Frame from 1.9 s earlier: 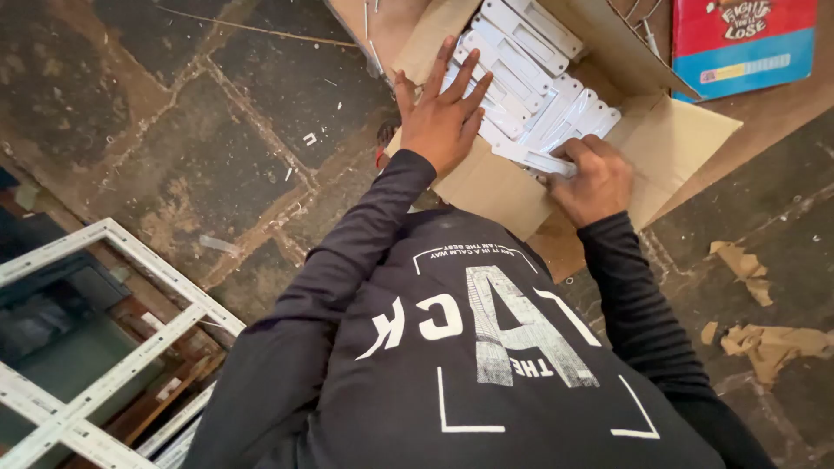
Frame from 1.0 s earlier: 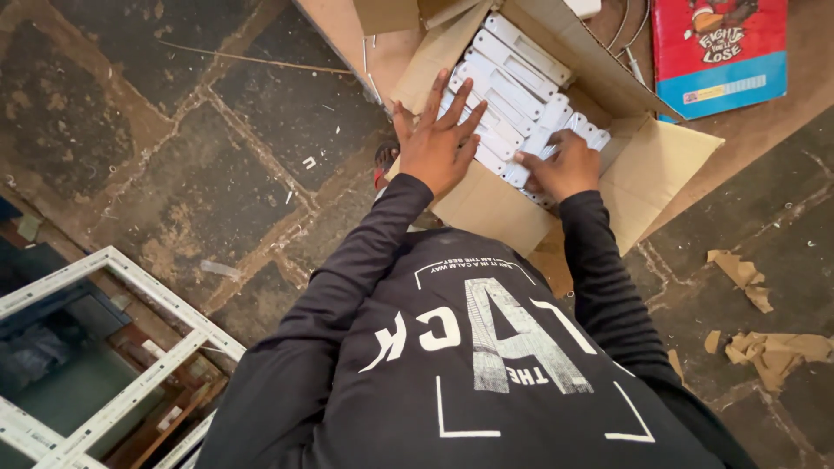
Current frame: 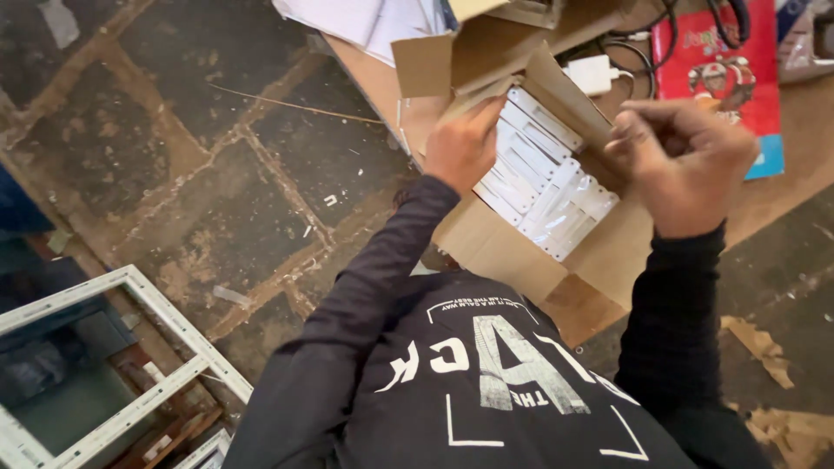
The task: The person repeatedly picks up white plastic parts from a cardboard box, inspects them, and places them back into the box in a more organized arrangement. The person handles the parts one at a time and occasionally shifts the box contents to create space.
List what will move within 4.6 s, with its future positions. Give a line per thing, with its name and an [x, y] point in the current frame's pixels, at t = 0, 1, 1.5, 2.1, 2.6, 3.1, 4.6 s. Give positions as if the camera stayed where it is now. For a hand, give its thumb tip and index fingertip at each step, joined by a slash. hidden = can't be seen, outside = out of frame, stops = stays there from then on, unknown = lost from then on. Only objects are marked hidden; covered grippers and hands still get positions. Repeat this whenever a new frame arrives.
white plastic latch handle: hidden hidden [465, 56] [568, 193] [556, 192] [554, 188] [551, 199]
left hand: [492, 126]/[504, 99] [475, 37]/[459, 20] [458, 98]/[459, 106] [539, 218]/[538, 217] [484, 185]/[490, 184] [455, 173]/[461, 171] [497, 55]/[516, 34]
right hand: [630, 118]/[628, 105] [689, 248]/[693, 240] [702, 232]/[699, 230] [563, 206]/[580, 190] [544, 192]/[581, 177] [553, 200]/[578, 173] [639, 229]/[653, 209]

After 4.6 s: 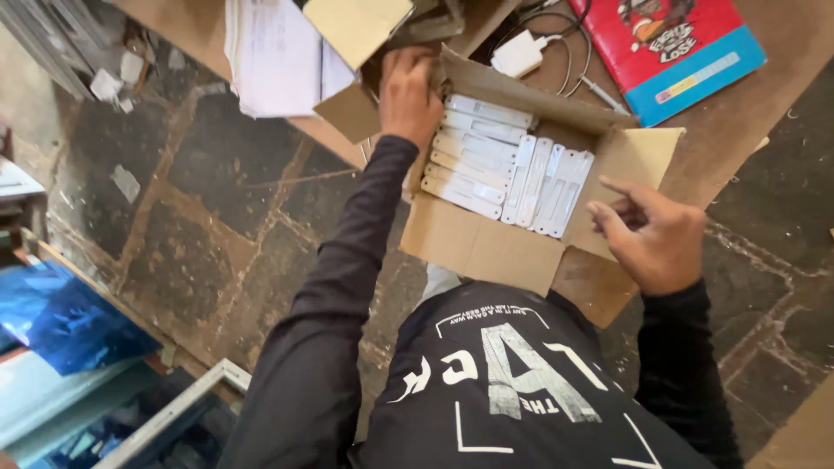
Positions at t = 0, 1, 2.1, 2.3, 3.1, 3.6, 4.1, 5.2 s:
white plastic latch handle: hidden [402, 64] [550, 196] [557, 192] [548, 188] [547, 187] [552, 179] [552, 179]
left hand: [421, 88]/[429, 63] [423, 70]/[407, 64] [546, 203]/[543, 196] [554, 199]/[550, 185] [522, 214]/[533, 188] [516, 216]/[530, 187] [457, 169]/[452, 152] [418, 61]/[386, 24]
right hand: [596, 205]/[605, 180] [676, 215]/[687, 193] [541, 236]/[560, 215] [544, 230]/[568, 206] [539, 215]/[556, 191] [537, 211]/[561, 190] [574, 213]/[582, 196] [633, 189]/[643, 174]

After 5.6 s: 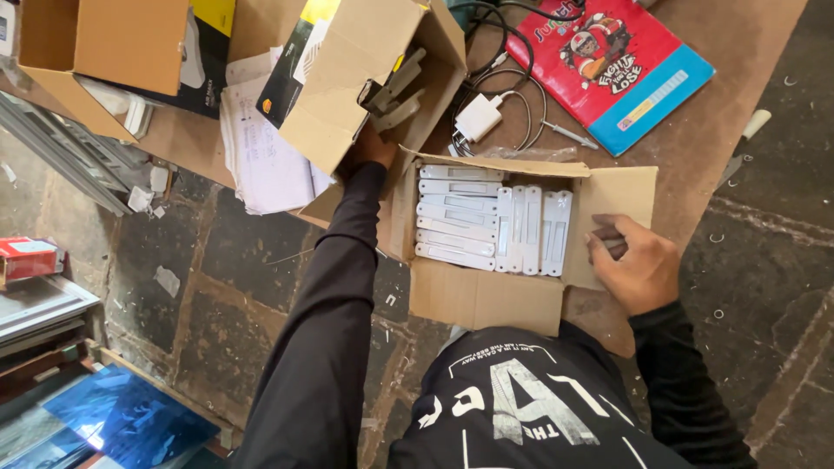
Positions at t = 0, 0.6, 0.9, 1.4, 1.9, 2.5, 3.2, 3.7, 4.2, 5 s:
white plastic latch handle: hidden [403, 108] [381, 120] [369, 159] [461, 229] [493, 233] [509, 241] [544, 226] [549, 220] [547, 228]
white plastic latch handle: hidden hidden hidden [402, 222] [469, 300] [475, 308] [463, 327] [455, 317] [439, 319] [433, 315]
left hand: [392, 130]/[363, 108] [403, 142]/[364, 124] [395, 136]/[364, 128] [377, 176]/[367, 177] [454, 235]/[468, 247] [482, 251]/[485, 268] [477, 265]/[502, 275] [480, 275]/[480, 279] [446, 269]/[458, 275] [440, 266]/[451, 272]
right hand: [590, 237]/[596, 219] [585, 247]/[590, 225] [572, 252]/[578, 229] [567, 258]/[576, 235] [481, 292]/[482, 255] [512, 253]/[509, 231] [504, 230]/[522, 197] [537, 229]/[565, 215] [545, 203]/[564, 190] [552, 204]/[547, 201]

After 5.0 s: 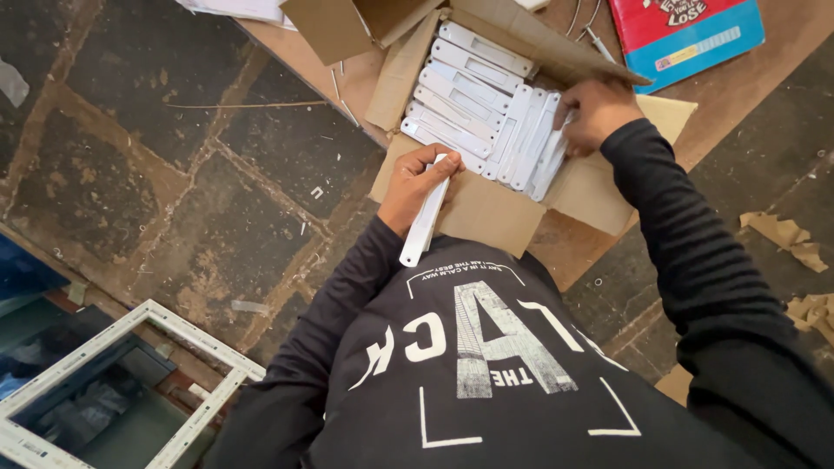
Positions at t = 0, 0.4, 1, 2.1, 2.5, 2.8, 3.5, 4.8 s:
white plastic latch handle: [426, 212] [422, 211] [418, 212] [423, 212] [456, 183] [478, 177] [495, 138] [521, 138]
white plastic latch handle: hidden hidden hidden hidden hidden [463, 187] [562, 118] [600, 95]
left hand: [455, 158]/[459, 170] [450, 158]/[455, 170] [443, 155]/[449, 170] [451, 160]/[454, 175] [470, 114]/[476, 134] [481, 100]/[490, 118] [542, 97]/[526, 84] [541, 140]/[551, 101]
right hand: [567, 133]/[561, 129] [571, 111]/[570, 118] [571, 111]/[572, 112] [568, 119]/[576, 86] [497, 158]/[501, 113] [482, 171]/[494, 90] [562, 109]/[573, 72] [606, 81]/[632, 75]

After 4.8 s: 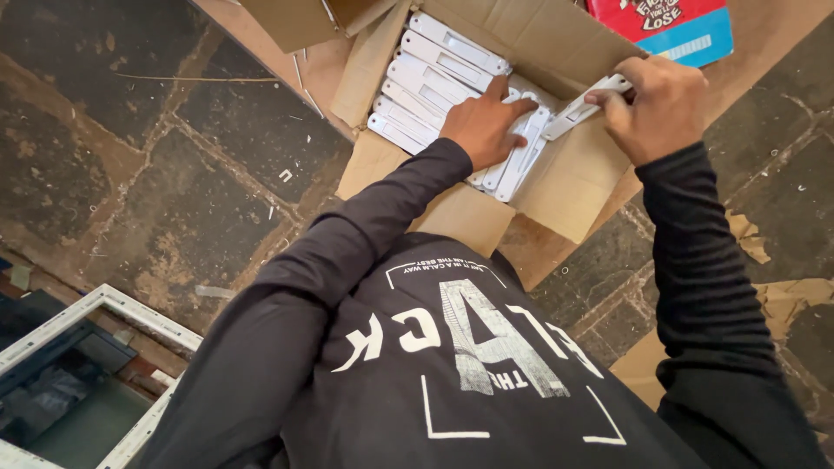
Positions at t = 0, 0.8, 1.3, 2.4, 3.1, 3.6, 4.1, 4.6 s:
white plastic latch handle: [586, 106] [553, 128] [539, 150] [553, 131] [541, 142] [539, 146] [541, 147] [541, 158]
left hand: [523, 144]/[536, 105] [512, 163]/[540, 108] [516, 160]/[537, 119] [516, 159]/[529, 127] [514, 161]/[540, 114] [511, 158]/[535, 114] [511, 160]/[539, 114] [517, 164]/[543, 116]
right hand: [594, 91]/[619, 88] [599, 104]/[578, 95] [550, 123]/[550, 116] [549, 138]/[535, 129] [567, 120]/[564, 122] [547, 149]/[540, 140] [566, 122]/[572, 103] [564, 141]/[569, 118]

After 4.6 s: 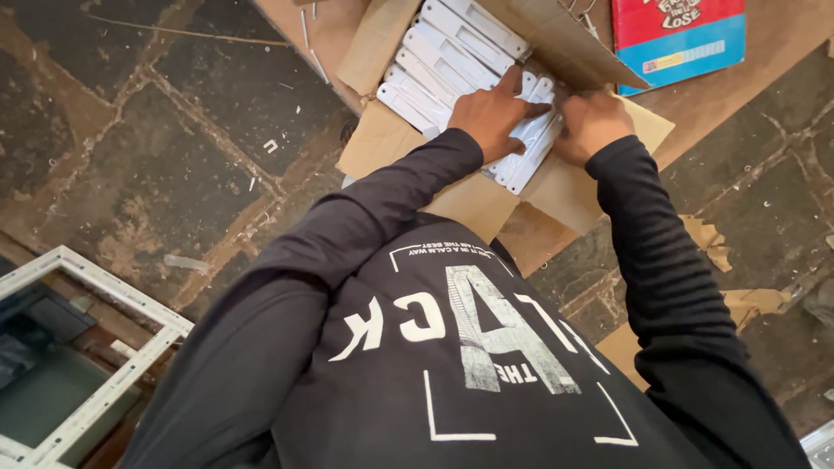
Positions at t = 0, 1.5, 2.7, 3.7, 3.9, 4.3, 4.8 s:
white plastic latch handle: hidden [487, 138] [479, 136] [475, 148] [472, 148] [470, 149] [493, 153]
white plastic latch handle: hidden [428, 101] [414, 110] [407, 102] [405, 101] [411, 105] [427, 101]
left hand: [518, 153]/[550, 107] [447, 98]/[447, 71] [408, 126]/[401, 80] [436, 137]/[443, 117] [436, 137]/[437, 114] [420, 120]/[414, 89] outside
right hand: [561, 137]/[569, 114] [489, 154]/[487, 125] [500, 152]/[499, 137] [484, 162]/[479, 147] [482, 161]/[490, 141] [499, 159]/[519, 116] [569, 155]/[598, 118]

